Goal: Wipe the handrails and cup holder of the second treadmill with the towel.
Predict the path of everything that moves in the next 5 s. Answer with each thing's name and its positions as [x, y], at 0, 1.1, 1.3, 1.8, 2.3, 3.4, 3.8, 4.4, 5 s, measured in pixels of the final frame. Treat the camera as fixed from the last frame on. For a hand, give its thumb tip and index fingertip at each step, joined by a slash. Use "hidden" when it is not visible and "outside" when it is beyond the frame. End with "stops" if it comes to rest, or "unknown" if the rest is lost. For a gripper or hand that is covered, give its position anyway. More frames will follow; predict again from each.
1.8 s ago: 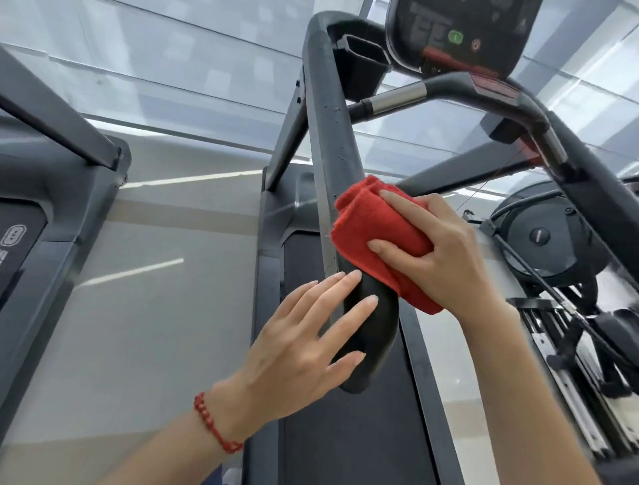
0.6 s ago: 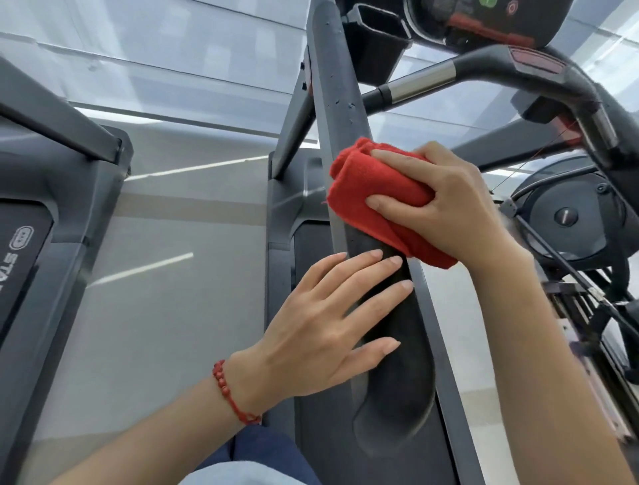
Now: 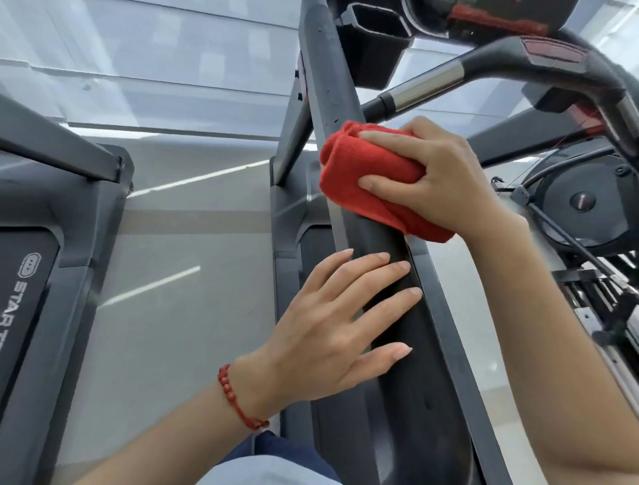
red towel: [379, 180] [354, 111] [357, 117] [351, 89] [341, 63] [332, 31] [322, 14] [355, 21] [357, 22]
left hand: [408, 320]/[410, 280] [372, 212]/[382, 183] [370, 204]/[381, 179] [359, 183]/[375, 165] [341, 147]/[355, 126] [329, 96]/[345, 89] [326, 68]/[339, 65] [323, 31]/[331, 20] [325, 31]/[332, 29]
right hand: [360, 177]/[358, 127] [336, 100]/[345, 66] [345, 108]/[354, 75] [336, 79]/[346, 51] [326, 50]/[338, 28] [316, 22]/[328, 6] outside [344, 6]/outside [344, 10]/outside

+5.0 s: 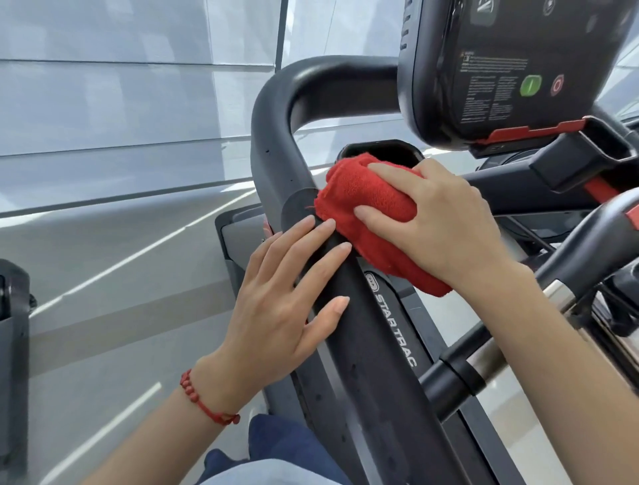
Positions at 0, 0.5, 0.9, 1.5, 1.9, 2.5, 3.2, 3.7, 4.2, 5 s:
red towel: [379, 217] [418, 226] [426, 224] [443, 205] [440, 188] [417, 208] [105, 311] [72, 417] [157, 475] outside
left hand: [342, 278]/[341, 240] [345, 268]/[341, 230] [352, 251]/[345, 221] [348, 246]/[345, 221] [346, 244]/[344, 220] [306, 245]/[301, 203] outside/[5, 271] outside/[4, 365] [78, 468]/[90, 421] outside
right hand: [356, 205]/[363, 159] [400, 214]/[407, 169] [410, 212]/[418, 170] [430, 185]/[432, 152] [418, 164]/[424, 136] [399, 184]/[408, 138] [52, 293]/[111, 215] [42, 416]/[93, 360] [142, 466]/[183, 419] outside

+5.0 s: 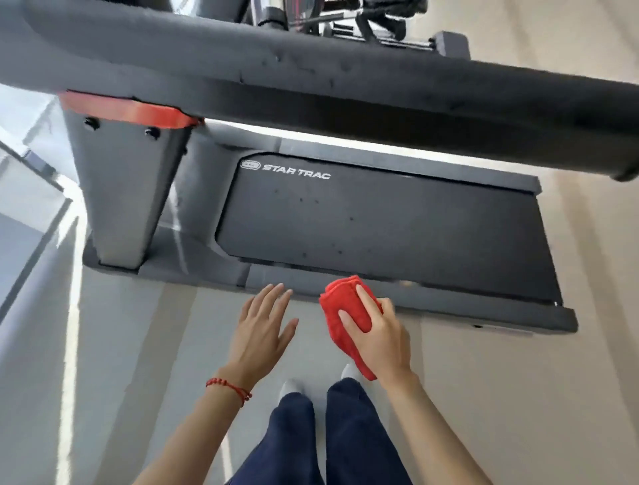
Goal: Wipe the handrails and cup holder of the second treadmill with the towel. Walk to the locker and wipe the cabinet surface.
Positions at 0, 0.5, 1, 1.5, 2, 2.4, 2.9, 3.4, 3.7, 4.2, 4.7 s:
red towel: [349, 322] [493, 379] [627, 469] outside outside outside outside outside outside outside outside
left hand: [296, 309]/[287, 298] [439, 331]/[420, 314] [591, 398]/[556, 373] outside outside outside outside outside outside outside outside
right hand: [344, 311]/[358, 284] [498, 368]/[513, 348] [635, 453]/outside outside outside outside outside outside outside outside outside

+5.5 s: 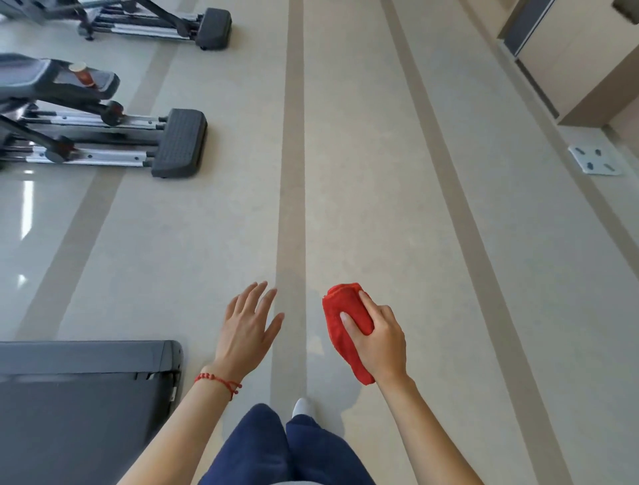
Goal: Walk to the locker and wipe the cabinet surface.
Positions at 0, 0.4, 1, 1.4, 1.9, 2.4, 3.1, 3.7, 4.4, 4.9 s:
red towel: [348, 327] [349, 220] [351, 111] [360, 62] [346, 22] outside outside outside outside outside
left hand: [284, 306]/[272, 299] [302, 202]/[292, 207] [311, 99]/[303, 107] [324, 57]/[316, 64] [315, 15]/[309, 25] outside/[310, 2] outside outside outside outside
right hand: [344, 312]/[360, 288] [345, 207]/[358, 192] [349, 100]/[360, 94] [358, 51]/[367, 47] [345, 13]/[354, 11] outside outside outside outside outside

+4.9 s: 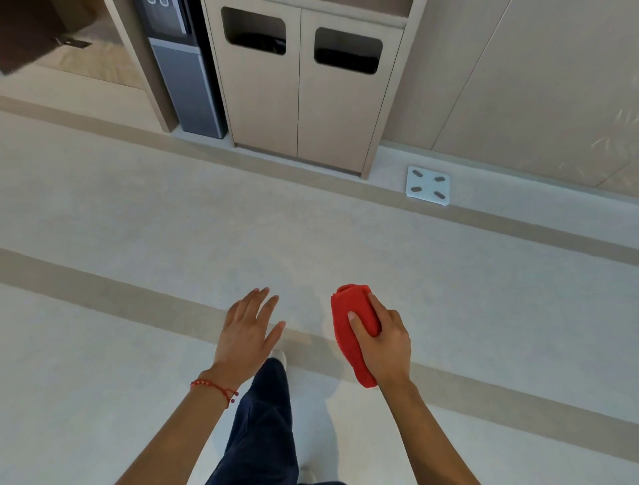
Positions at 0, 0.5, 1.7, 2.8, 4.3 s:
red towel: [356, 329] [332, 196] [350, 50] [375, 2] outside
left hand: [284, 312]/[273, 306] [278, 176]/[273, 181] [318, 34]/[313, 47] outside/[344, 5] [352, 3]/[346, 8]
right hand: [354, 311]/[371, 289] [332, 181]/[349, 172] [349, 39]/[361, 37] outside outside

